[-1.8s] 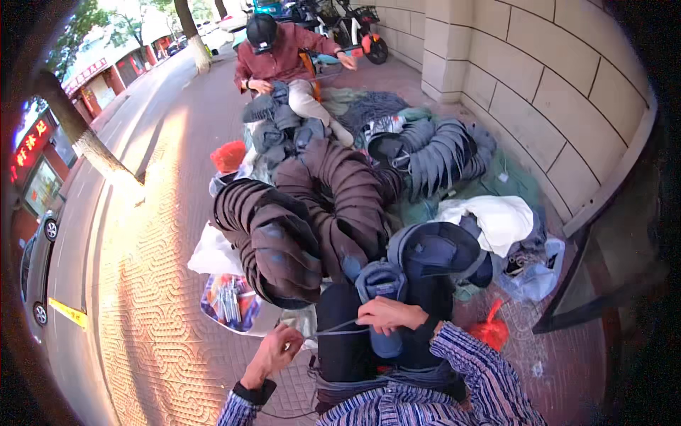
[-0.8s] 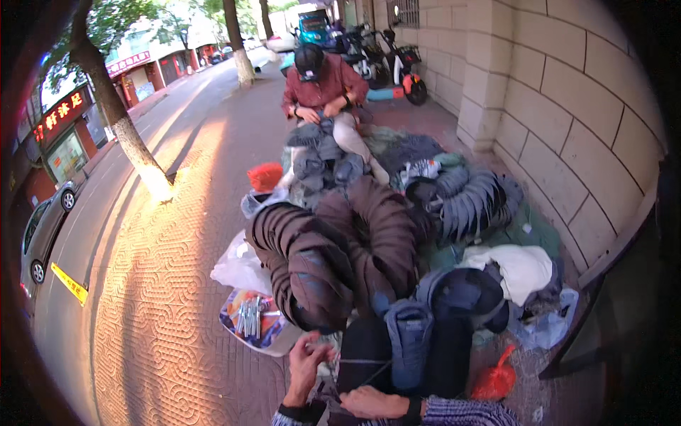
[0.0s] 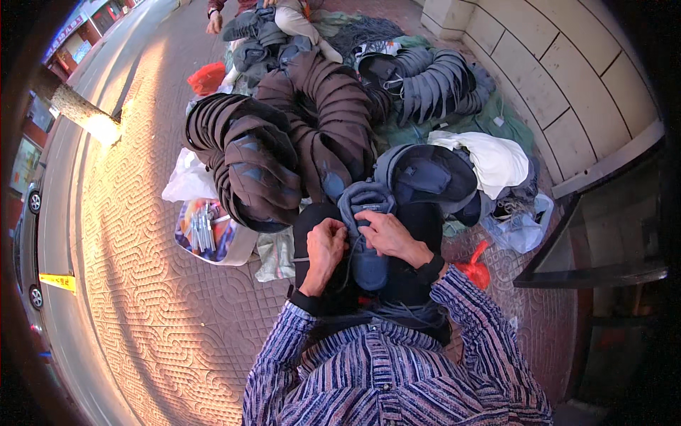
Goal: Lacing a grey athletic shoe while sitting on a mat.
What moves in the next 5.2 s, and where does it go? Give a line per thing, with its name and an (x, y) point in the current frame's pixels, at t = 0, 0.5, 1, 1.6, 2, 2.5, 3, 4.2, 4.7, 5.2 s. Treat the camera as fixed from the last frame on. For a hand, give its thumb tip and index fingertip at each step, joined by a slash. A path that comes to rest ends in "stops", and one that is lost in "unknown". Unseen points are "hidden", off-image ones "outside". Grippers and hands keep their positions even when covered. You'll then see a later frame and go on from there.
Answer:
grey shoelace: (349, 256) (349, 246) (362, 225) (406, 197) (371, 234) (317, 261) (342, 257) (361, 247) (369, 240) (373, 229)
left hand: (343, 229)/(341, 229) (340, 227)/(335, 220) (322, 239)/(330, 230) (342, 232)/(341, 223) (352, 254)/(350, 250) (197, 283)/(198, 277) (181, 277)/(177, 271) (359, 251)/(356, 250) (362, 249)/(358, 248) (365, 261)/(358, 256)
right hand: (363, 229)/(357, 219) (358, 225)/(353, 227) (390, 185)/(389, 190) (486, 163)/(479, 161) (452, 196)/(451, 190) (347, 258)/(355, 264) (313, 318)/(319, 314) (373, 250)/(365, 245) (370, 241)/(369, 243) (390, 207)/(385, 207)

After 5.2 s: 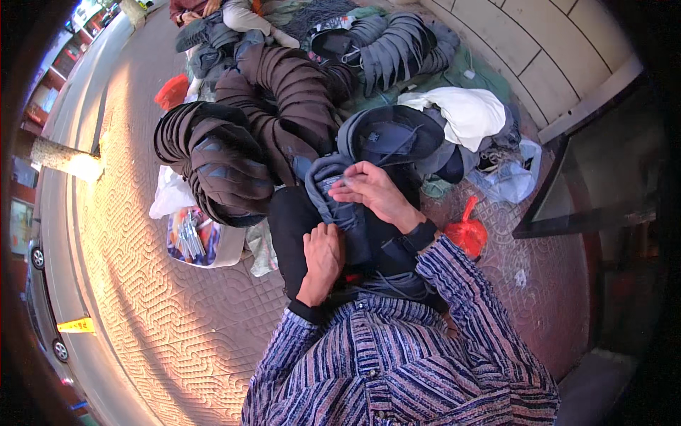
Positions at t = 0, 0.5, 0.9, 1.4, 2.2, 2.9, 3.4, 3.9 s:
grey shoelace: (338, 202) (357, 200) (380, 206) (354, 214) (351, 200) (312, 212) (266, 235) (332, 213)
left hand: (343, 236)/(335, 233) (326, 234)/(323, 230) (322, 228)/(325, 216) (354, 226)/(349, 210) (343, 211)/(342, 207) (223, 237)/(224, 232) (135, 236)/(140, 226) (321, 215)/(322, 215)
right hand: (351, 176)/(347, 178) (395, 163)/(388, 164) (555, 150)/(555, 147) (369, 209)/(368, 207) (362, 207)/(355, 201) (378, 227)/(379, 220) (312, 234)/(313, 229) (341, 203)/(337, 194)

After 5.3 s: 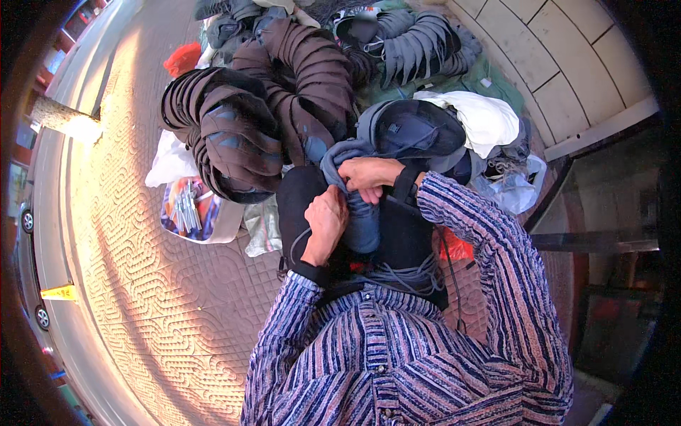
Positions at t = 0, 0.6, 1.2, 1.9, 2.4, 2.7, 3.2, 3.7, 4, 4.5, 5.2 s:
grey athletic shoe upper: (356, 196) (356, 192) (356, 192) (352, 193) (352, 194) (352, 194) (352, 193) (356, 190) (348, 193) (350, 194) (359, 182)
grey shoelace: (343, 196) (353, 194) (450, 161) (327, 193) (345, 191) (346, 193) (348, 190) (388, 178) (369, 184) (353, 194) (433, 191)
left hand: (339, 195)/(334, 196) (297, 217)/(305, 201) (393, 184)/(408, 167) (296, 189)/(298, 185) (340, 183)/(336, 184) (332, 185)/(328, 187) (341, 190)/(341, 189) (323, 201)/(324, 177) (328, 193)/(331, 182) (336, 194)/(335, 188) (400, 194)/(400, 188)
right hand: (352, 188)/(354, 190) (403, 129)/(398, 129) (545, 127)/(547, 112) (366, 189)/(361, 183) (364, 192)/(359, 181) (364, 191)/(357, 180) (357, 190)/(355, 179) (481, 164)/(480, 164) (414, 181)/(416, 170) (365, 184)/(377, 184) (488, 195)/(487, 188)

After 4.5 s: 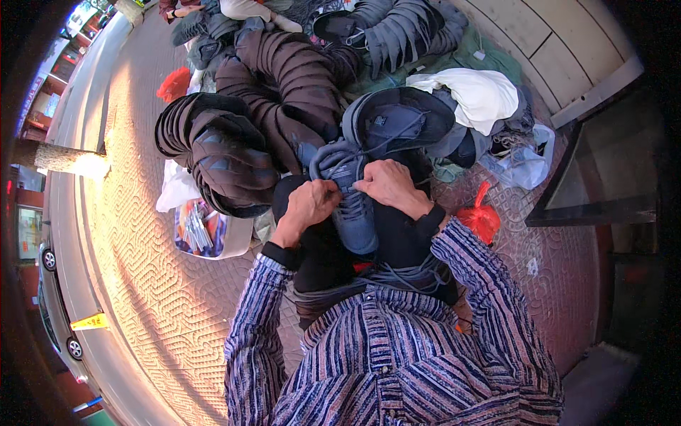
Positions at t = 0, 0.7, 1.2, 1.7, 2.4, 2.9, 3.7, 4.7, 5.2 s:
grey shoelace: (351, 194) (431, 180) (391, 215) (371, 210) (368, 206) (338, 192) (344, 161) (325, 151) (336, 163)
left hand: (334, 197)/(333, 190) (396, 188)/(396, 183) (411, 245)/(421, 229) (360, 203)/(359, 190) (350, 179)/(357, 173) (338, 174)/(338, 177) (339, 162)/(335, 154) (324, 147)/(333, 144) (321, 151)/(348, 148)
right hand: (361, 183)/(374, 180) (491, 176)/(489, 168) (430, 156)/(428, 148) (376, 181)/(379, 180) (372, 177)/(373, 176) (357, 199)/(366, 191) (337, 138)/(344, 151) (318, 132)/(314, 124) (333, 131)/(338, 127)

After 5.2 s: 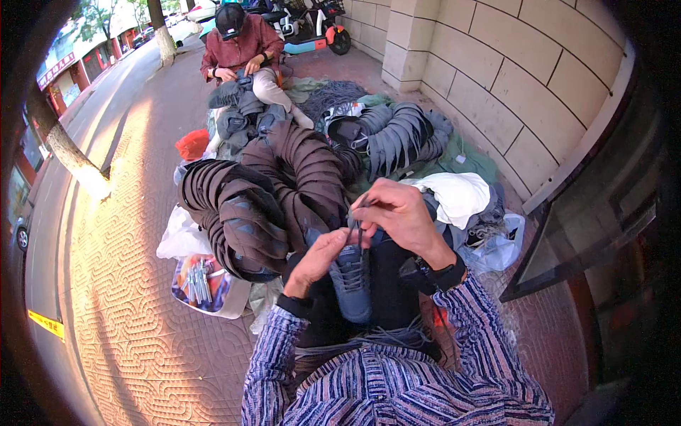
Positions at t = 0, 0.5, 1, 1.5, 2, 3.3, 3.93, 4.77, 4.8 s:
grey athletic shoe upper: (350, 273) (350, 273) (350, 273) (350, 273) (350, 273) (350, 273) (347, 260) (401, 264) (401, 263)
grey shoelace: (355, 236) (360, 251) (346, 240) (349, 248) (362, 245) (354, 264) (361, 263) hidden hidden
nested stack of grey shoe uppers: (398, 213) (398, 213) (398, 213) (398, 213) (398, 213) (398, 213) (390, 209) (392, 239) (392, 239)
left hand: (343, 228)/(360, 229) (362, 251)/(364, 254) (348, 239)/(350, 244) (341, 236)/(344, 242) (357, 249)/(358, 250) (335, 255)/(330, 246) (345, 247)/(332, 241) (412, 231)/(408, 221) (405, 243)/(400, 229)
right hand: (361, 212)/(363, 211) (370, 245)/(370, 244) (355, 243)/(350, 228) (357, 247)/(358, 249) (377, 236)/(379, 229) (391, 247)/(393, 237) (358, 221)/(336, 212) (378, 239)/(365, 210) (380, 238)/(364, 210)

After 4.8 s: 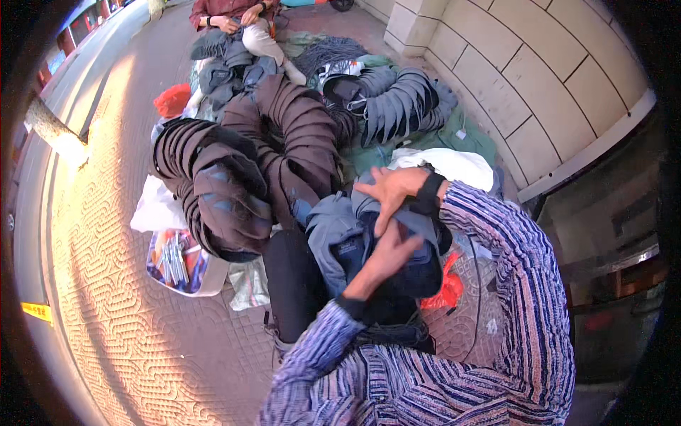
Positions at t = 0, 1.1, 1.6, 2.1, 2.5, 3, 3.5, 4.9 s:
grey athletic shoe upper: (404, 256) (409, 216) stops
nested stack of grey shoe uppers: (392, 222) (388, 201) stops
bundle of unlaced grey shoe uppers: (335, 241) (341, 267) (343, 277) (348, 270) (343, 259) (356, 242) (339, 236) (318, 283)
left hand: (411, 233)/(405, 214) (315, 238)/(328, 217) (322, 243)/(325, 220) (327, 260)/(303, 240) (325, 274)/(312, 270) (317, 261)/(296, 250) (351, 264)/(345, 262) (306, 321)/(305, 317)
right hand: (380, 223)/(363, 186) (365, 216)/(354, 210) (341, 252)/(337, 250) (336, 230)/(323, 209) (334, 217)/(326, 210) (378, 216)/(365, 213) (337, 184)/(330, 181) (310, 213)/(304, 209)

